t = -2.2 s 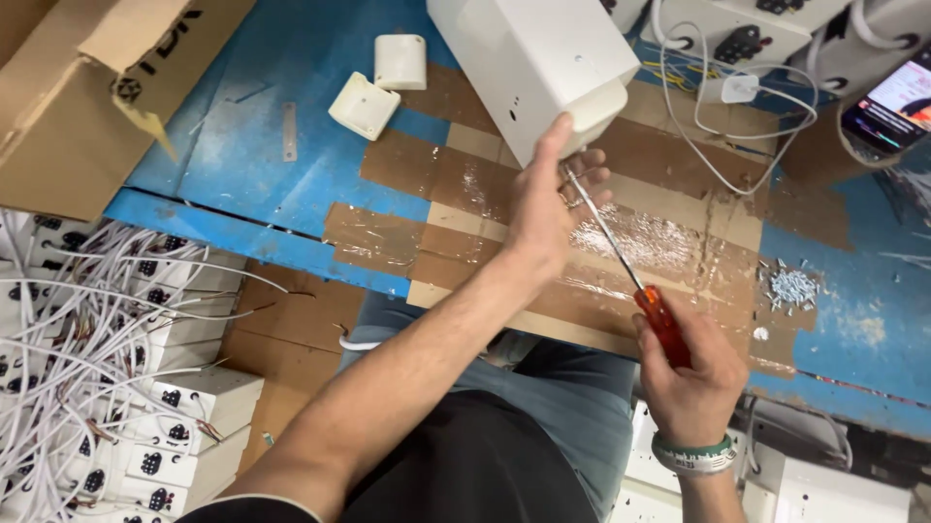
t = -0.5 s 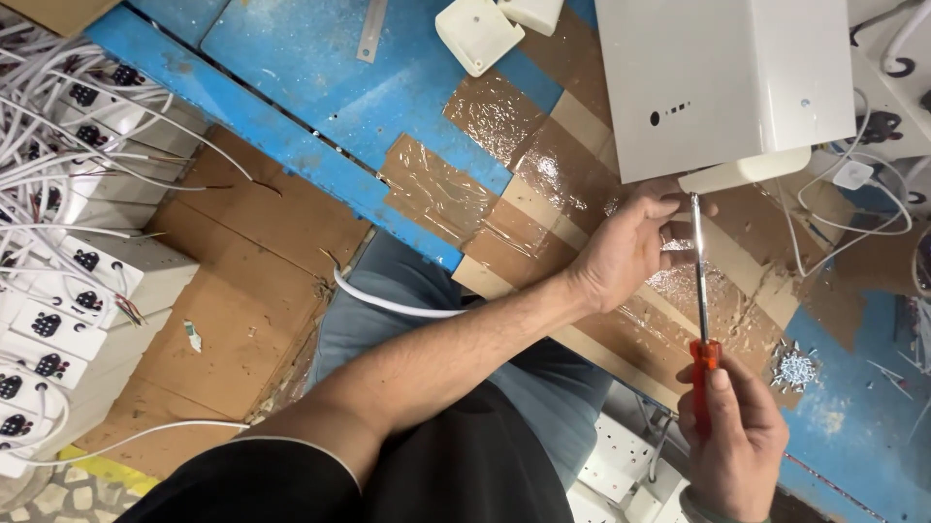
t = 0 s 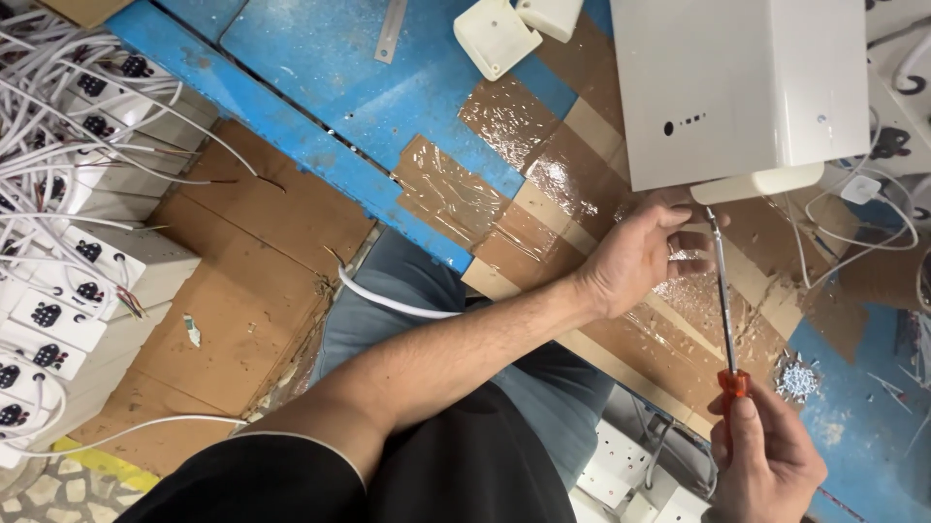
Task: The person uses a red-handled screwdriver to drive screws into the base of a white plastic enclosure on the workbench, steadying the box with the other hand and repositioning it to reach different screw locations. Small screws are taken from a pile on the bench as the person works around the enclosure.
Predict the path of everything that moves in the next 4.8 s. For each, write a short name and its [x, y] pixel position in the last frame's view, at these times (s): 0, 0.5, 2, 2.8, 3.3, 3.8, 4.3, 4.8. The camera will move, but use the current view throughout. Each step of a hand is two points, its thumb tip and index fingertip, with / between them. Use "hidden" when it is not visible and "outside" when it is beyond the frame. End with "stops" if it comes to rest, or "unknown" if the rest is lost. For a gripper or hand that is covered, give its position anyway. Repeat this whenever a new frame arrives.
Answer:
red-handled screwdriver: [732, 370] [722, 378] [743, 349] [604, 341] [602, 345] [616, 345] [707, 338] [716, 335]
white enclosure with cable: [739, 87] [739, 87] [739, 87] [739, 87] [739, 87] [739, 87] [739, 87] [711, 68]
small silver screw: [708, 211] hidden hidden [615, 195] [614, 192] [644, 201] [698, 181] hidden
left hand: [678, 209]/[712, 204] [682, 207]/[688, 186] [702, 331]/[713, 319] [609, 184]/[614, 194] [603, 183]/[613, 195] [633, 188]/[647, 199] [679, 185]/[698, 192] [759, 167]/[740, 170]
right hand: [743, 397]/[737, 377] [741, 411]/[733, 386] [709, 338]/[693, 342] [590, 364]/[595, 343] [587, 366]/[582, 343] [610, 369]/[608, 353] [704, 354]/[703, 339] [711, 360]/[728, 343]

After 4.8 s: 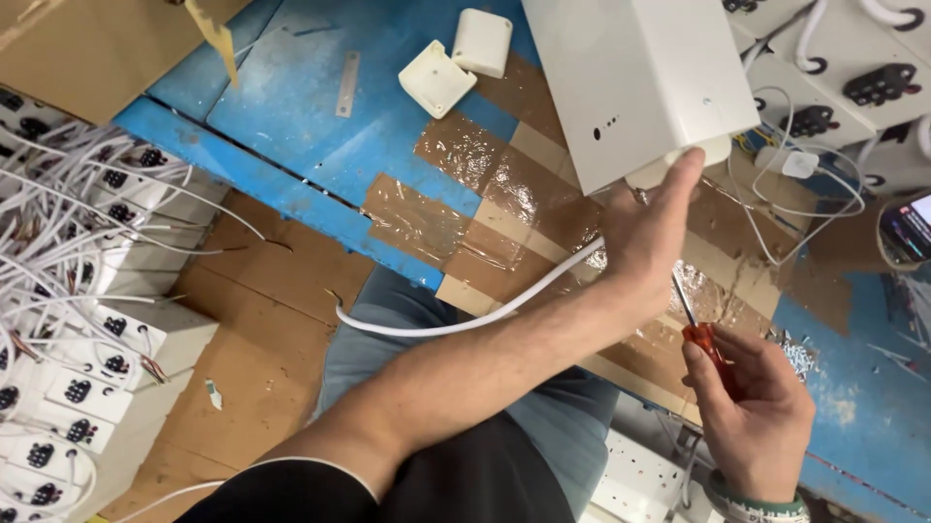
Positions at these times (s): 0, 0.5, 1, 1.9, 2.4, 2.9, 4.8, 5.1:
red-handled screwdriver: [694, 325] [688, 327] [698, 325] [669, 329] [753, 339] [766, 341] [732, 334] [738, 335]
white enclosure with cable: [640, 80] [644, 83] [663, 79] hidden hidden [597, 28] [610, 26] [613, 30]
small silver screw: hidden hidden hidden [653, 191] [730, 193] [738, 200] [709, 191] [715, 195]
left hand: [692, 160]/[684, 165] [693, 165]/[679, 156] [700, 171]/[650, 155] unknown
right hand: [692, 350]/[708, 331] [693, 346]/[700, 330] [692, 341]/[711, 314] [671, 353]/[679, 337] [756, 368]/[760, 351] [759, 365]/[763, 360] [754, 343]/[723, 348] [750, 345]/[721, 348]

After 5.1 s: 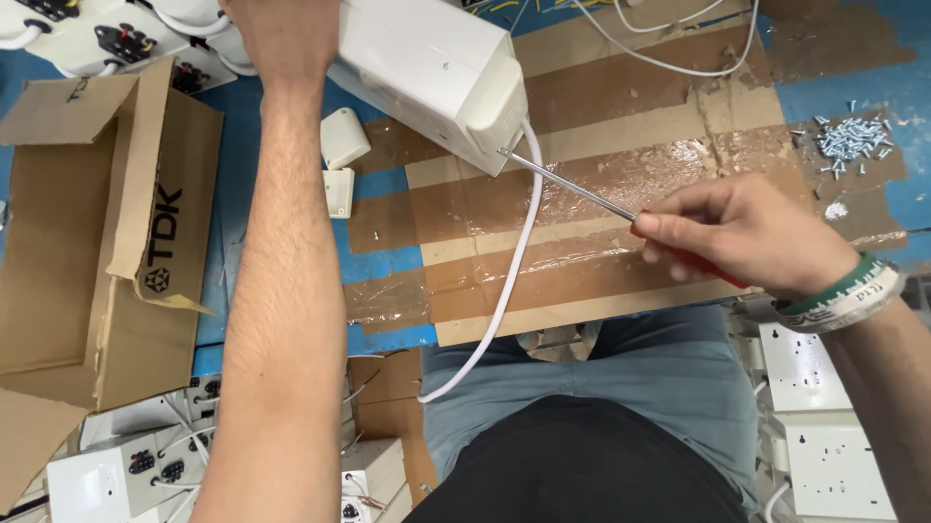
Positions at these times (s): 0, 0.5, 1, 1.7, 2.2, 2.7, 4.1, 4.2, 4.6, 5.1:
red-handled screwdriver: [634, 219] [622, 226] [618, 223] [617, 228] [617, 230] [612, 227] [612, 235] [612, 232] [616, 228] [610, 236]
white enclosure with cable: [422, 73] [414, 66] [406, 68] [407, 82] [408, 81] [409, 80] [353, 63] [352, 59] [352, 57] [342, 62]
small silver screw: [503, 151] [494, 151] [490, 155] [487, 163] [487, 163] [485, 161] hidden hidden [485, 166] [483, 171]
left hand: outside outside outside [286, 1]/[287, 18] unknown
right hand: [642, 222]/[640, 237] [645, 218]/[630, 236] [628, 216]/[630, 241] [627, 245]/[634, 229] [635, 240]/[627, 235] [628, 240]/[631, 236] [637, 237]/[625, 250] [628, 258]/[641, 236] [629, 253]/[649, 233] [621, 249]/[628, 234]

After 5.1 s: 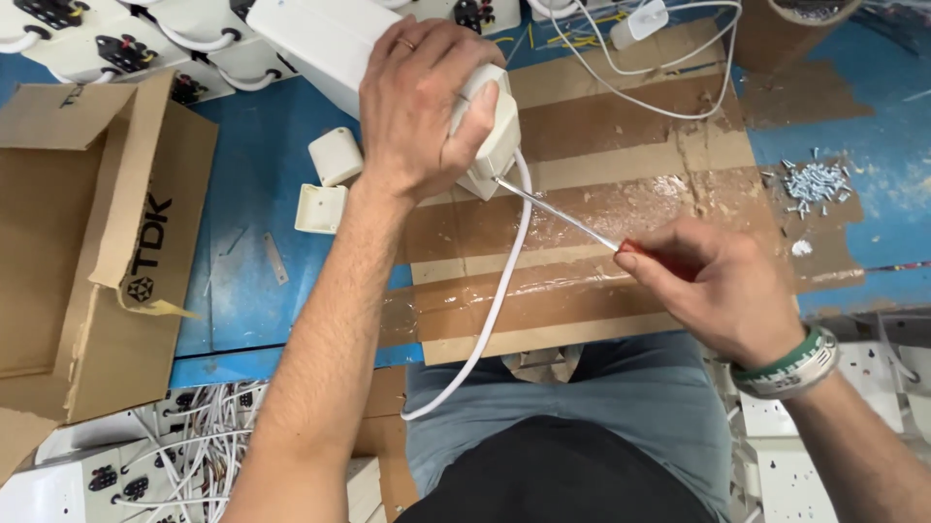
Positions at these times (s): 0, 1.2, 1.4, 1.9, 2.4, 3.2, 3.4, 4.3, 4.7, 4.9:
red-handled screwdriver: [618, 250] [616, 253] [615, 248] [614, 245] [560, 265] [592, 239] [602, 235] [586, 248] [587, 248] [576, 258]
white enclosure with cable: [367, 64] [363, 65] [365, 59] [355, 70] [336, 110] [357, 130] [354, 137] [362, 135] stops
left hand: [494, 95]/[491, 65] [485, 83]/[488, 60] [483, 82]/[489, 61] [471, 85]/[473, 59] [449, 109]/[445, 81] [446, 165]/[459, 145] [426, 168]/[437, 149] [429, 171]/[444, 146] [437, 168]/[449, 148] [439, 168]/[452, 150]
right hand: [629, 264]/[636, 249] [626, 269]/[627, 246] [628, 283]/[638, 259] [624, 268]/[628, 247] [563, 282]/[576, 252] [608, 257]/[607, 231] [616, 254]/[619, 229] [588, 266]/[598, 240] [592, 265]/[598, 246] [584, 252]/[576, 270]

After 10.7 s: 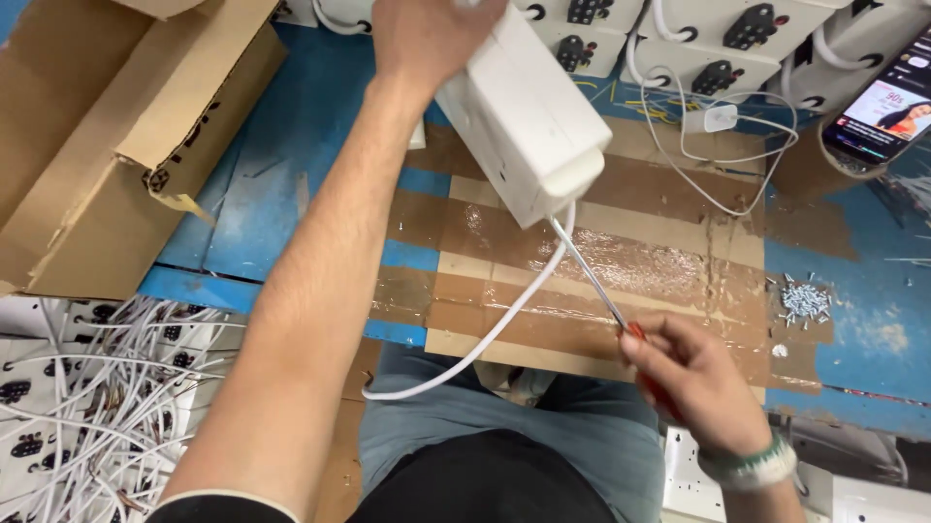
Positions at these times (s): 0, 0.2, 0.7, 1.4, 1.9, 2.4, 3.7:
red-handled screwdriver: [626, 327] [630, 366] [639, 363] [625, 356] [621, 351] [622, 351] [656, 317]
white enclosure with cable: [521, 109] [518, 137] [517, 118] [491, 123] [475, 127] [479, 126] [527, 111]
left hand: outside [509, 30]/outside [545, 263]/[554, 269] [549, 219]/[550, 225] [542, 211]/[548, 227] [537, 213]/[541, 228] [565, 170]/[582, 178]
right hand: [632, 347]/[622, 338] [639, 389]/[625, 374] [677, 384]/[643, 364] [630, 381]/[636, 353] [628, 378]/[634, 353] [635, 381]/[638, 354] [720, 347]/[669, 324]

